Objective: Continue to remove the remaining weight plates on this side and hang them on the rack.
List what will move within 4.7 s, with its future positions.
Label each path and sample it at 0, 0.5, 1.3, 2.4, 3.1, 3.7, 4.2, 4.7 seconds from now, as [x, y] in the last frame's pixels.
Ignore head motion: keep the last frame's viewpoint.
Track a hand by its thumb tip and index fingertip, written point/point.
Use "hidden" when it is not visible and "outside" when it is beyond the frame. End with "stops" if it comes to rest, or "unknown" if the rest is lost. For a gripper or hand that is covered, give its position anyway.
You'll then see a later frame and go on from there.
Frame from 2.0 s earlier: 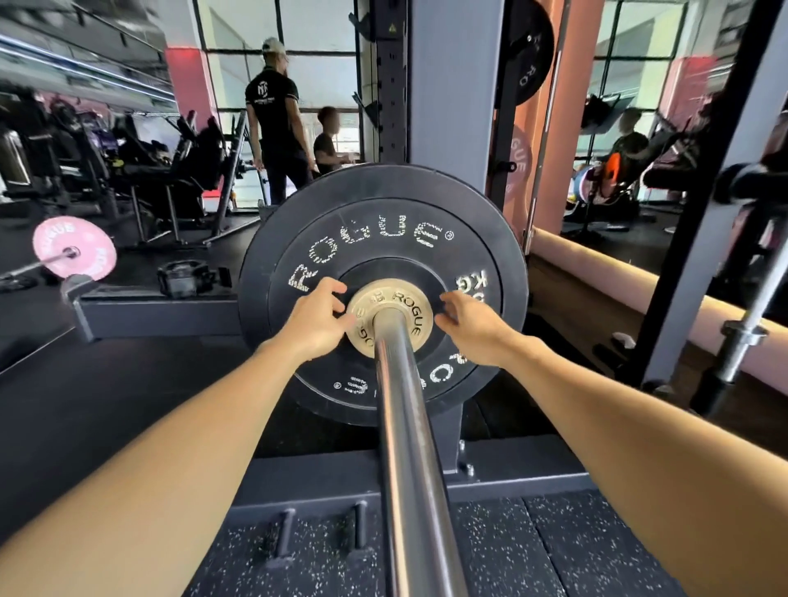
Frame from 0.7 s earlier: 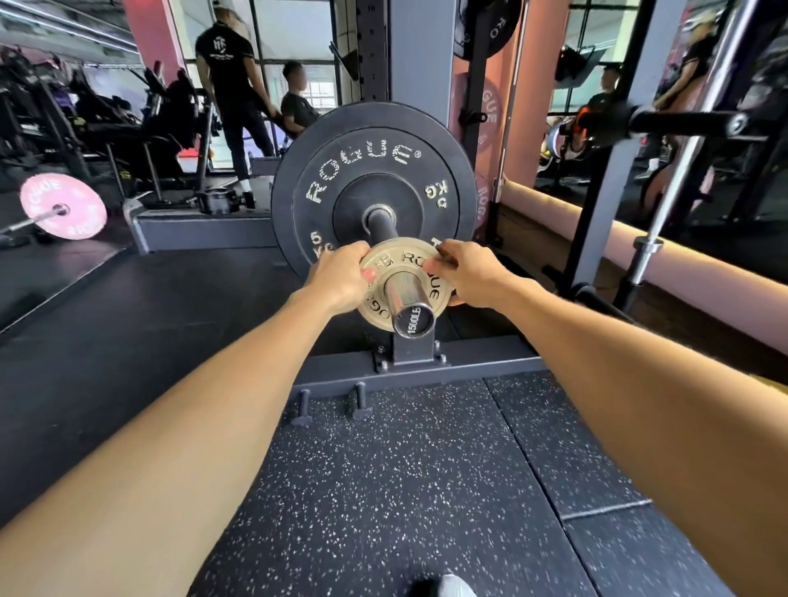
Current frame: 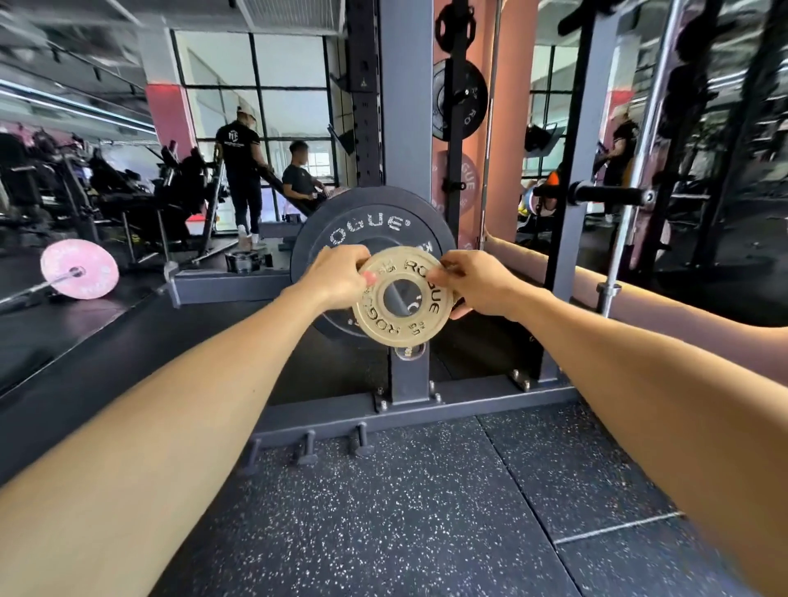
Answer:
small cream Rogue weight plate: [401, 297] [387, 181] outside outside outside outside outside outside
left hand: [374, 269]/[371, 272] [362, 175]/[358, 179] outside outside outside outside outside outside
right hand: [426, 270]/[429, 270] [405, 179]/[409, 184] outside outside outside outside outside outside

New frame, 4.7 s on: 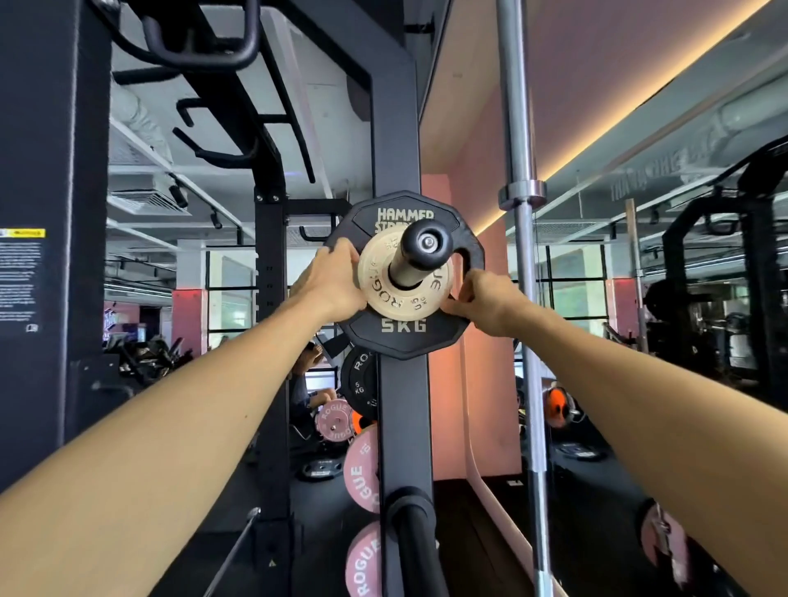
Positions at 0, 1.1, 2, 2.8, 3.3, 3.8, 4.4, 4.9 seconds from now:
right hand: [444, 302]/[467, 299] outside/[40, 567] unknown

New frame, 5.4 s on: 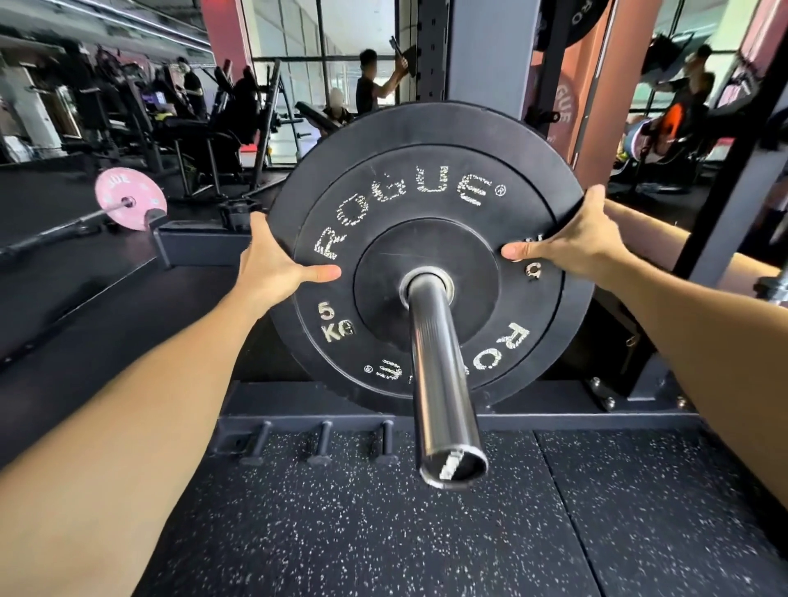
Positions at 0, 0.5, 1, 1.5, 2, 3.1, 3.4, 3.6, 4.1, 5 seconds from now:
black Rogue 5 kg bumper plate: [428, 271] [436, 317] [457, 451] [456, 251] hidden hidden hidden hidden hidden outside
left hand: [342, 270]/[282, 223] [321, 325]/[240, 247] [275, 436]/[170, 304] [69, 89]/outside unknown
right hand: [506, 249]/[568, 206] [547, 307]/[634, 244] [657, 452]/outside outside unknown

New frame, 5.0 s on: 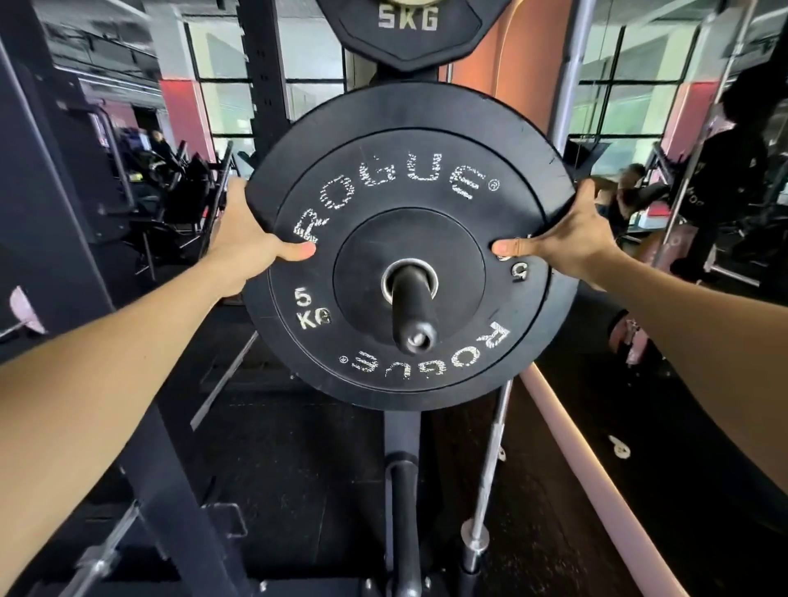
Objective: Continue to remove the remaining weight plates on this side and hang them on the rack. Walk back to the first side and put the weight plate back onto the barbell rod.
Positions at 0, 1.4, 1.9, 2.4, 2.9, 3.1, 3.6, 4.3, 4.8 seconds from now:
left hand: [314, 249]/[267, 193] [324, 517]/[301, 450] outside unknown
right hand: [495, 248]/[557, 200] [476, 487]/[503, 450] outside unknown

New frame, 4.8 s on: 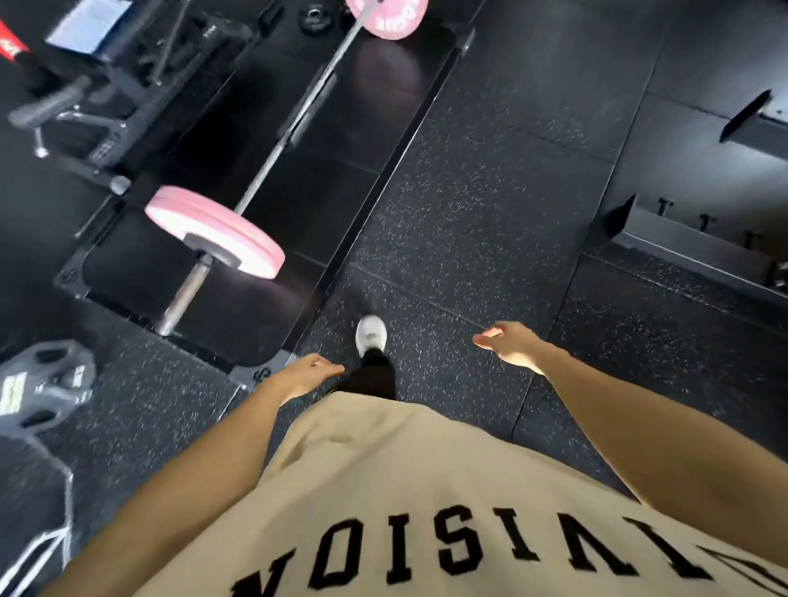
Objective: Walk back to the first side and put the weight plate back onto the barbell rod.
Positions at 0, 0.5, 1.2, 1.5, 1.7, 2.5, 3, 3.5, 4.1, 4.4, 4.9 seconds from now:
left hand: [345, 366]/[333, 369] [418, 137]/[406, 148] outside outside outside outside outside outside outside outside outside
right hand: [471, 334]/[482, 335] [521, 165]/[528, 182] [626, 3]/[627, 24] outside outside outside outside outside outside outside outside

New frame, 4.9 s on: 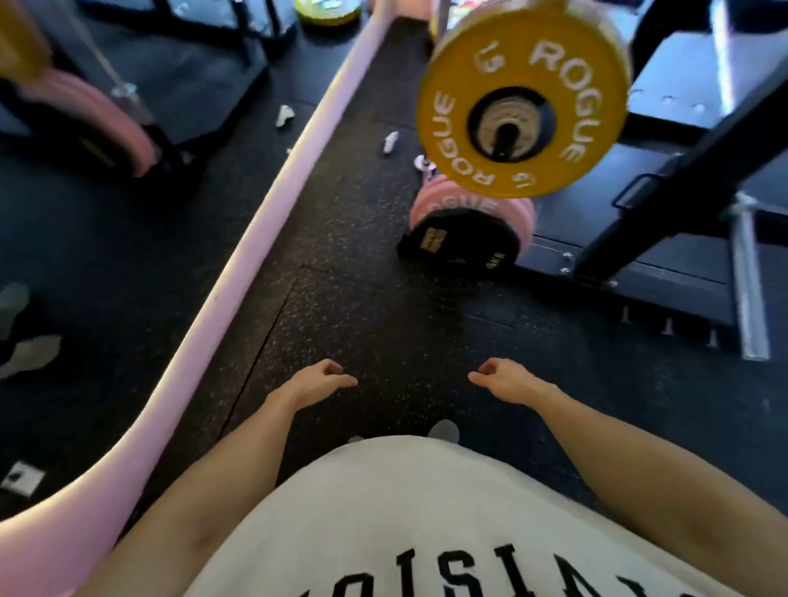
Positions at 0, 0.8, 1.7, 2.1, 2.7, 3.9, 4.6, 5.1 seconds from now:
left hand: [358, 378]/[345, 371] [451, 49]/[427, 24] outside outside outside outside outside outside
right hand: [472, 376]/[483, 373] [629, 130]/[645, 117] outside outside outside outside outside unknown

